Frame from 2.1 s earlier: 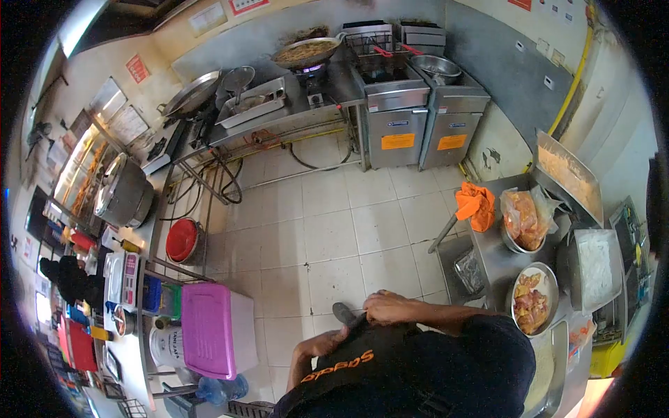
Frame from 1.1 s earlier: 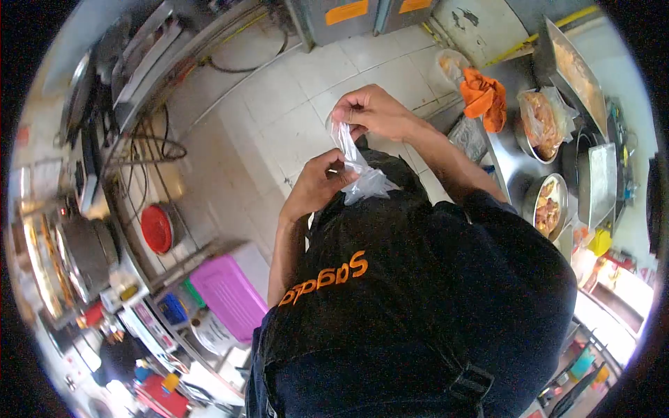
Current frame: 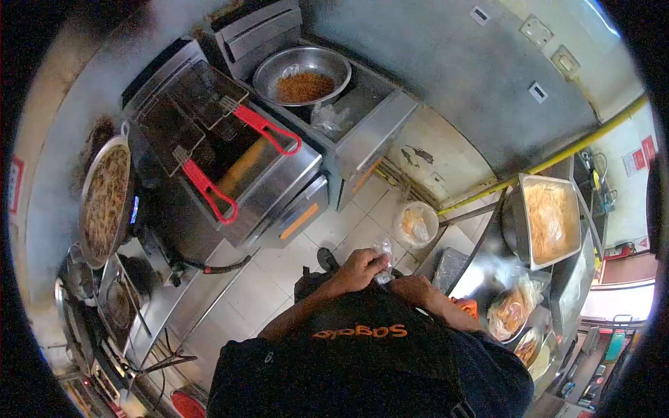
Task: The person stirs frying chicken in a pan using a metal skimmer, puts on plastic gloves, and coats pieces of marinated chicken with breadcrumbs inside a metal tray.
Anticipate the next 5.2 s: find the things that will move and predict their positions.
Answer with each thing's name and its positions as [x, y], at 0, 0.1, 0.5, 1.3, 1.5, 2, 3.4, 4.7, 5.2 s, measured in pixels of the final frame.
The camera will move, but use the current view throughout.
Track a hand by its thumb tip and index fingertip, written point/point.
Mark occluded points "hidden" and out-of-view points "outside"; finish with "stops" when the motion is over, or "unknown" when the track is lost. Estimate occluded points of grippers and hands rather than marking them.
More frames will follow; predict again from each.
long metal tongs: [117, 280] [117, 280] [117, 280] [117, 280] [117, 280] [117, 280] [117, 280] [77, 254] [94, 262]
clear plastic glove: [384, 261] [379, 245] [342, 174] [345, 116] [344, 125] [343, 139] [283, 359] [224, 335] [224, 335]
left hand: [387, 260]/[384, 264] [381, 239]/[379, 245] [368, 190]/[354, 186] [357, 118]/[358, 125] [358, 126]/[359, 132] [359, 130]/[357, 133] [282, 374]/[277, 363] [199, 368]/[203, 365] [203, 369]/[208, 367]
right hand: [396, 294]/[390, 289] [397, 281]/[389, 277] [374, 168]/[372, 166] [318, 80]/[318, 79] [320, 85]/[321, 84] [305, 68]/[302, 69] [170, 338]/[174, 338] [66, 296]/[63, 285] [79, 282]/[79, 276]

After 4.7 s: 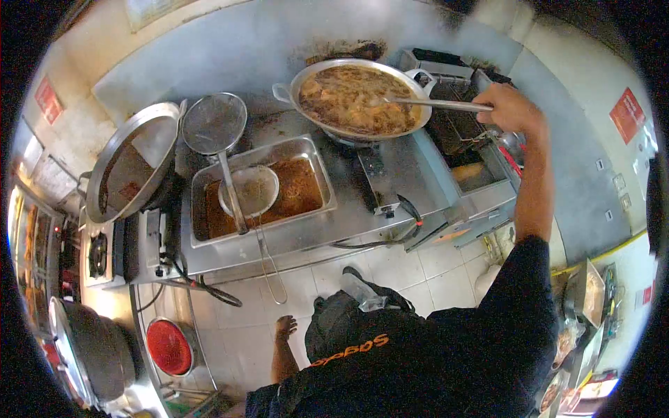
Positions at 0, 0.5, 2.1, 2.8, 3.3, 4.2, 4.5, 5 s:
long metal tongs: [434, 103] [400, 123] [327, 154] [313, 201] [317, 211] [317, 211] hidden hidden
clear plastic glove: [363, 294] [363, 294] hidden hidden [368, 325] outside outside outside
left hand: [288, 316]/[291, 315] [293, 320]/[297, 320] [305, 306]/[306, 300] [363, 323]/[361, 322] [372, 362]/[373, 362] outside outside outside
right hand: [481, 118]/[477, 108] [436, 121]/[438, 118] [360, 203]/[364, 185] [336, 228]/[329, 211] [377, 350]/[364, 348] outside outside outside

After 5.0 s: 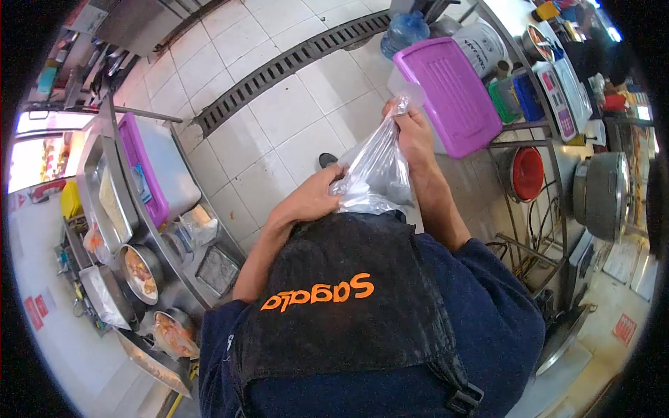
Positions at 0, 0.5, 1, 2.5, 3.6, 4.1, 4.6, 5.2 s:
clear plastic glove: [376, 162] [347, 90] [294, 10] [106, 77] [114, 246] [126, 248] [138, 240] [137, 247]
clear plastic glove: [376, 167] [345, 94] [293, 15] [108, 81] [136, 272] [170, 290] [143, 239] [157, 244]
left hand: [353, 197]/[354, 178] [314, 128]/[318, 111] [221, 108]/[231, 108] [106, 93]/[108, 91] [143, 286]/[143, 286] [169, 305]/[166, 301] [127, 238]/[136, 245] [143, 247]/[147, 251]
right hand: [391, 105]/[383, 111] [353, 35]/[343, 43] outside [104, 57]/[106, 65] [102, 240]/[105, 243] [112, 237]/[113, 235] [132, 239]/[132, 239] [127, 242]/[124, 247]

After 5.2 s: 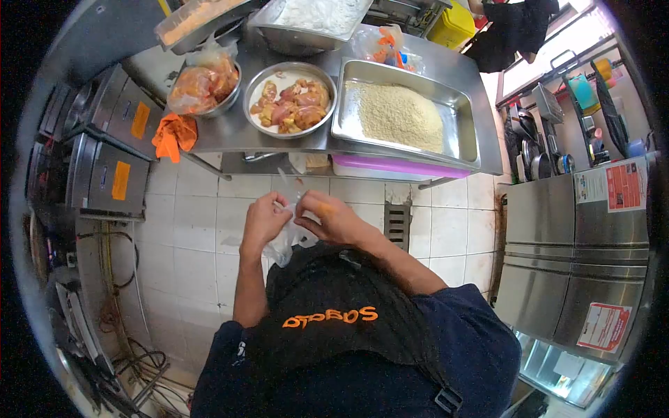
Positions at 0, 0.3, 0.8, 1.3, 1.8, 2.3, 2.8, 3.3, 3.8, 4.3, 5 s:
clear plastic glove: [291, 217] [293, 203] [286, 187] [306, 194] [311, 189] [320, 176] [359, 173] hidden hidden hidden hidden
clear plastic glove: [277, 246] [281, 237] [287, 239] [285, 221] [269, 233] [270, 218] [299, 218] [279, 189] [270, 198] [278, 201] [261, 190]
left hand: [290, 213]/[284, 208] [290, 203]/[285, 199] [299, 208]/[299, 199] [331, 215]/[332, 210] [335, 241]/[322, 230] [328, 219]/[325, 213] [302, 192]/[296, 175] [259, 186]/[254, 171] [288, 213]/[293, 201] [305, 222]/[303, 196] [235, 187]/[254, 166]
right hand: [303, 221]/[301, 211] [313, 217]/[302, 210] [309, 228]/[298, 221] [298, 220]/[292, 200] [310, 173]/[308, 164] [315, 156]/[311, 144] [346, 139]/[342, 136] [309, 184]/[309, 165] [297, 198]/[306, 187] [288, 225]/[288, 219] [278, 226]/[278, 217]

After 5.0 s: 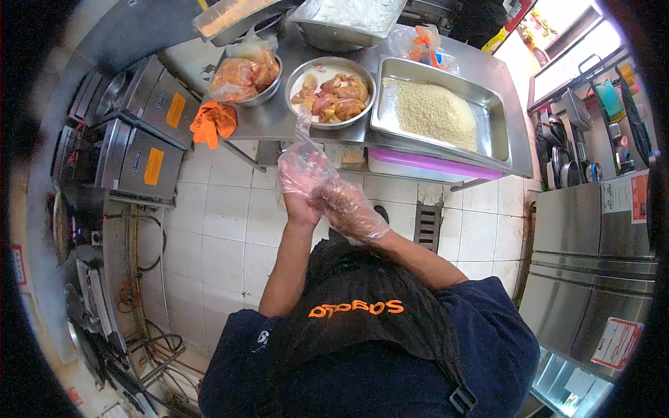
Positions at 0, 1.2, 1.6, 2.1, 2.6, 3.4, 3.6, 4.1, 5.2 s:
clear plastic glove: [304, 170] [319, 187] [301, 169] [318, 159] hidden hidden hidden hidden hidden
left hand: [278, 166]/[297, 148] [311, 160]/[330, 162] [275, 150]/[291, 132] [341, 139]/[341, 137] [403, 141]/[393, 133] [415, 138]/[400, 136] [416, 137]/[400, 135] [405, 123]/[397, 123] [409, 82]/[406, 84]
right hand: [319, 205]/[319, 196] [324, 220]/[321, 213] [324, 219]/[324, 214] [381, 164]/[380, 163] [448, 102]/[461, 102] [438, 104]/[443, 94] [457, 110]/[469, 107] [410, 107]/[408, 102] [437, 78]/[434, 80]

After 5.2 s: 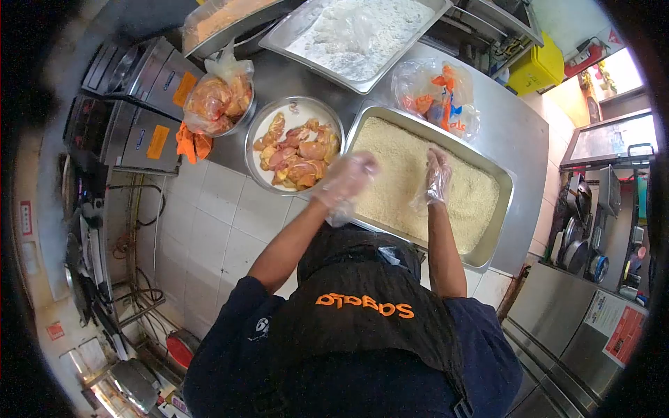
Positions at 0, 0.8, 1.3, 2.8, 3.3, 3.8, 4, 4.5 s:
left hand: [372, 171]/[371, 169] [316, 158]/[308, 152] [314, 153]/[312, 145] [302, 138]/[298, 126] [298, 141]/[293, 131] stops
right hand: [432, 153]/[431, 149] [425, 170]/[425, 167] [437, 159]/[435, 159] [464, 80]/[462, 77] [466, 89]/[465, 91] [474, 102]/[472, 112] [481, 102]/[474, 111] [478, 120]/[478, 119]

